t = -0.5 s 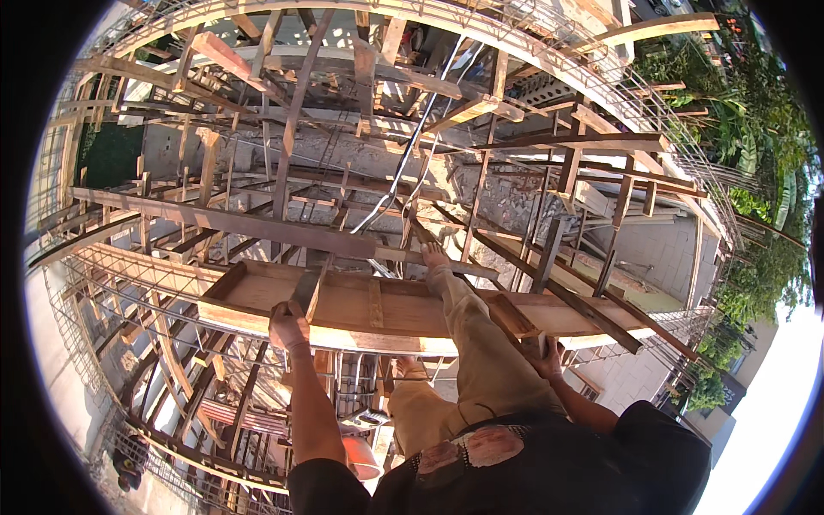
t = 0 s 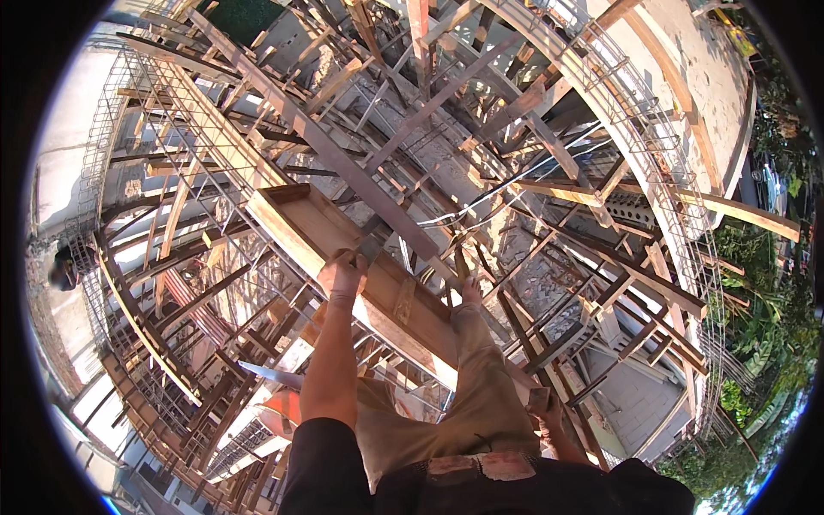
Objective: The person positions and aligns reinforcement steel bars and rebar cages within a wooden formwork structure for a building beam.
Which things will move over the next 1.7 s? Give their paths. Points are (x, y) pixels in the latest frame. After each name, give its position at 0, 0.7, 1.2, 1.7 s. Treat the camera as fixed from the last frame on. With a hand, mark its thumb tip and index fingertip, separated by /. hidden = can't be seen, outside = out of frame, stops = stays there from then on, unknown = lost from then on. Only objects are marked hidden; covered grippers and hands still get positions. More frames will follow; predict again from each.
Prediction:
short wooden block: (538, 400) (546, 359) (513, 332) (399, 262)
left hand: (360, 253)/(358, 260) (370, 252)/(366, 256) (371, 251)/(368, 254) (379, 247)/(376, 252)
right hand: (526, 408)/(541, 393) (532, 380)/(554, 342) (505, 359)/(513, 317) (401, 298)/(403, 245)

